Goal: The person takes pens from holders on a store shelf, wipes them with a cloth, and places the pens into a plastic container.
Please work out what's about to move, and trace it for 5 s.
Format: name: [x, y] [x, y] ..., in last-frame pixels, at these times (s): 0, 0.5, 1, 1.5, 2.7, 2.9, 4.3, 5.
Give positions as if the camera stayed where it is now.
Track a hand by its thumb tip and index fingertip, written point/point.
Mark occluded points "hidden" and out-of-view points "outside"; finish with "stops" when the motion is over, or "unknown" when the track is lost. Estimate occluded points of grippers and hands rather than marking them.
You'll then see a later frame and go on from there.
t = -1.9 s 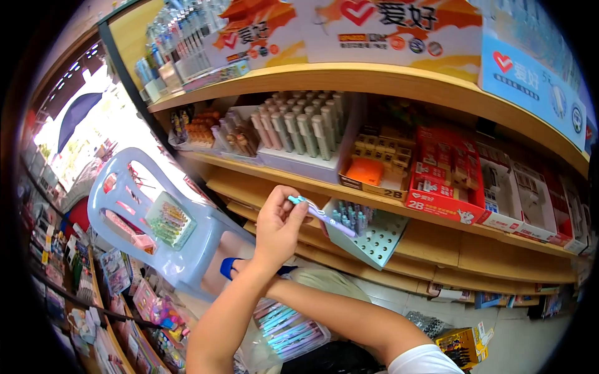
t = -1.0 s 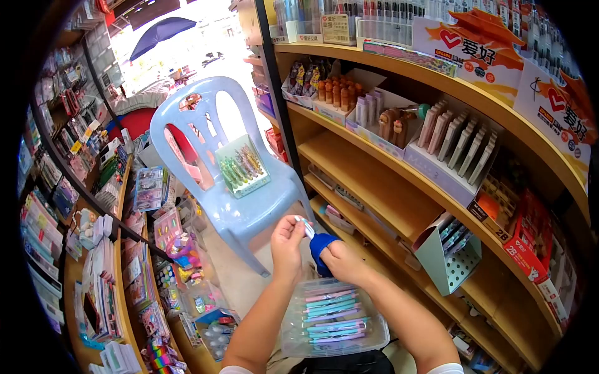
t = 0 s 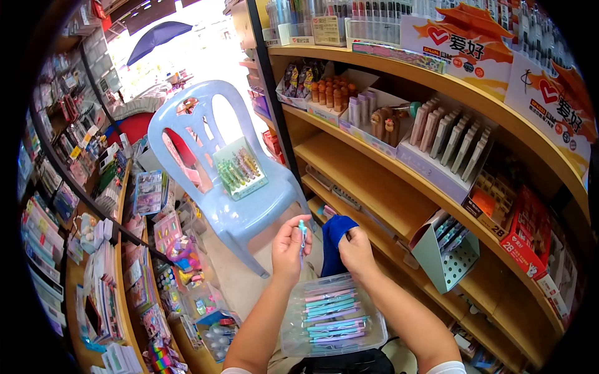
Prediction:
lavender pen with teal top: [302, 243] [323, 241] [303, 227] [306, 212] [303, 220] [303, 219] [305, 223] [304, 226]
blue cloth: [335, 240] [340, 237] [328, 247] [325, 245] [326, 252] stops
left hand: [300, 228]/[305, 220] [324, 239]/[323, 230] [294, 208]/[293, 200] [313, 219]/[308, 224] [306, 222]/[312, 222] [311, 221]/[315, 222] [305, 222]/[303, 210] [303, 225]/[299, 211]
right hand: [333, 229]/[328, 231] [337, 231]/[335, 230] [323, 239]/[320, 247] [323, 241]/[325, 248] [324, 238]/[316, 248] [323, 237]/[317, 249] [323, 235]/[321, 249] [329, 233]/[326, 243]

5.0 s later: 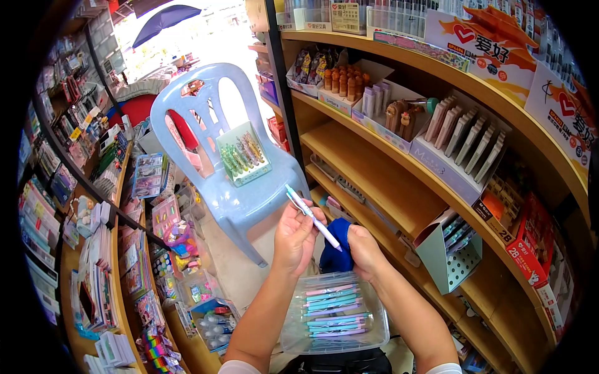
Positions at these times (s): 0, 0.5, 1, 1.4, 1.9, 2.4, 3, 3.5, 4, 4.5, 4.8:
left hand: [313, 217]/[309, 202] [314, 215]/[305, 204] [316, 217]/[307, 206] [311, 215]/[303, 208] [312, 217]/[310, 207] [309, 216]/[311, 206] [318, 217]/[314, 211] [315, 218]/[311, 211] [327, 224]/[325, 216] [318, 217]/[316, 209] [313, 214]/[311, 209]
right hand: [338, 227]/[334, 237] [334, 228]/[325, 234] [330, 235]/[324, 241] [338, 228]/[331, 236] [333, 230]/[327, 240] [341, 225]/[334, 235] [334, 235]/[328, 245] [344, 223]/[337, 235] [341, 229]/[331, 238] [341, 224]/[333, 232] [329, 233]/[322, 238]

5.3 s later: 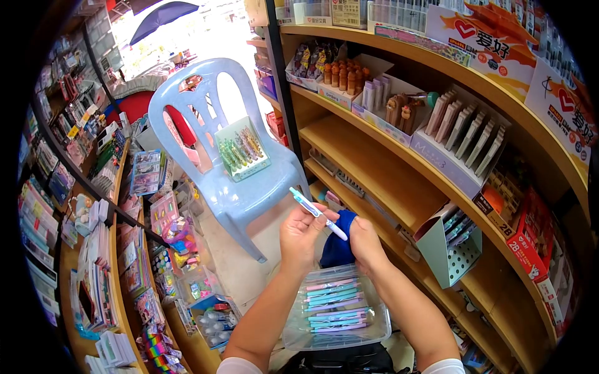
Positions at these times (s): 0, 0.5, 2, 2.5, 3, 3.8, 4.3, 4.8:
left hand: [326, 215]/[324, 207] [312, 210]/[314, 201] [318, 211]/[312, 202] [310, 208]/[305, 193] [326, 218]/[326, 197] [311, 209]/[313, 197] [325, 216]/[327, 198] [319, 213]/[320, 200]
right hand: [344, 218]/[333, 223] [340, 218]/[331, 226] [345, 221]/[338, 227] [339, 219]/[332, 225] [340, 221]/[334, 231] [340, 222]/[333, 226] [335, 225]/[332, 237] [339, 224]/[335, 235]

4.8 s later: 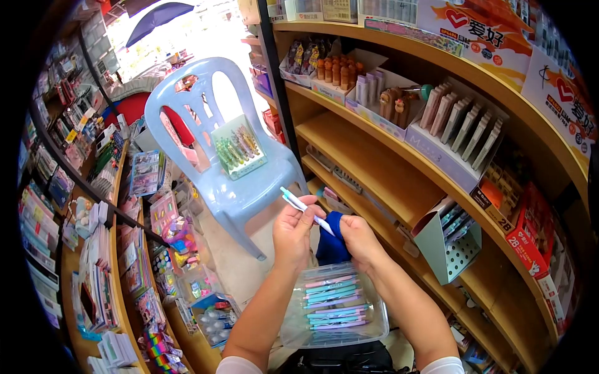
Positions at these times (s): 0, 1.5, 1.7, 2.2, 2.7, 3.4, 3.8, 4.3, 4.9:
lavender pen with teal top: [308, 211] [304, 210] [309, 213] [293, 207] [292, 207] [299, 210] [296, 206] [302, 207] [312, 213]
left hand: [311, 209]/[312, 197] [314, 209]/[309, 196] [318, 213]/[313, 195] [284, 201]/[279, 185] [283, 201]/[279, 182] [292, 206]/[291, 175] [294, 206]/[293, 176] [304, 205]/[303, 201] [310, 211]/[317, 203]
right hand: [333, 220]/[329, 231] [333, 218]/[326, 229] [337, 217]/[332, 229] [338, 217]/[335, 228] [332, 218]/[328, 229] [334, 218]/[329, 228] [321, 229]/[319, 223] [326, 232]/[326, 229] [334, 224]/[330, 234]

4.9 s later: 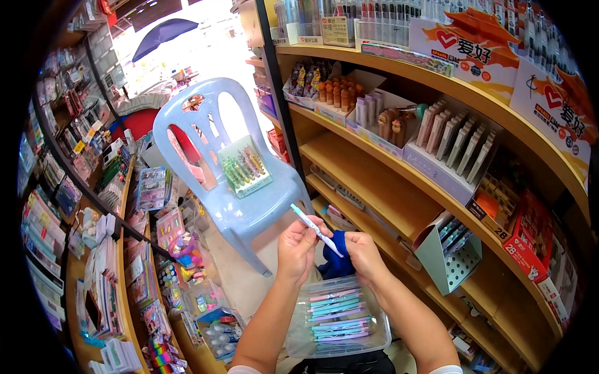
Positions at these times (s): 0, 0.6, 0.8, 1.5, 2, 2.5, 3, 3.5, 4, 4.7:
lavender pen with teal top: [316, 230] [313, 230] [312, 229] [334, 322] [334, 312] stops
blue cloth: [336, 256] [338, 254] [337, 253] [334, 250] [325, 242] [334, 244] [339, 245] [341, 239] [348, 244] [344, 246]
lavender pen with teal top: hidden hidden hidden hidden hidden hidden hidden [445, 232] [327, 247] [324, 251]
left hand: [313, 227]/[319, 220] [308, 225]/[314, 215] [306, 224]/[312, 214] [344, 330]/[349, 320] [435, 264]/[438, 254] [453, 248]/[456, 236] [461, 238]/[457, 231] [441, 214]/[433, 218] [329, 218]/[335, 226] [321, 232]/[326, 230]
right hand: [336, 239]/[332, 248] [340, 234]/[336, 243] [338, 233]/[333, 244] [335, 243]/[335, 250] [327, 239]/[328, 244] [337, 244]/[337, 250] [341, 244]/[344, 251] [339, 238]/[336, 231] [353, 221]/[344, 217] [344, 227]/[339, 231]

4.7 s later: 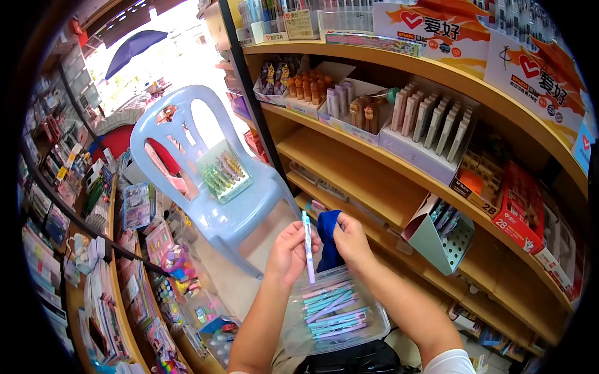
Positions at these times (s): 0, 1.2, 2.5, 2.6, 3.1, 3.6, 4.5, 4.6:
blue cloth: [328, 239] [312, 251] [319, 251] [320, 251] [324, 243] [312, 252] stops
lavender pen with teal top: [309, 247] [288, 227] [290, 231] [291, 232] [289, 232] stops
left hand: [303, 229]/[308, 226] [290, 227]/[293, 220] [293, 230]/[294, 223] [293, 230]/[294, 222] [286, 229]/[287, 221] [289, 230]/[289, 223] [290, 226]/[288, 230] [290, 227]/[290, 229]
right hand: [326, 220]/[322, 225] [310, 241]/[307, 252] [314, 238]/[310, 250] [316, 237]/[313, 248] [322, 232]/[315, 231] [311, 243]/[309, 249] stops

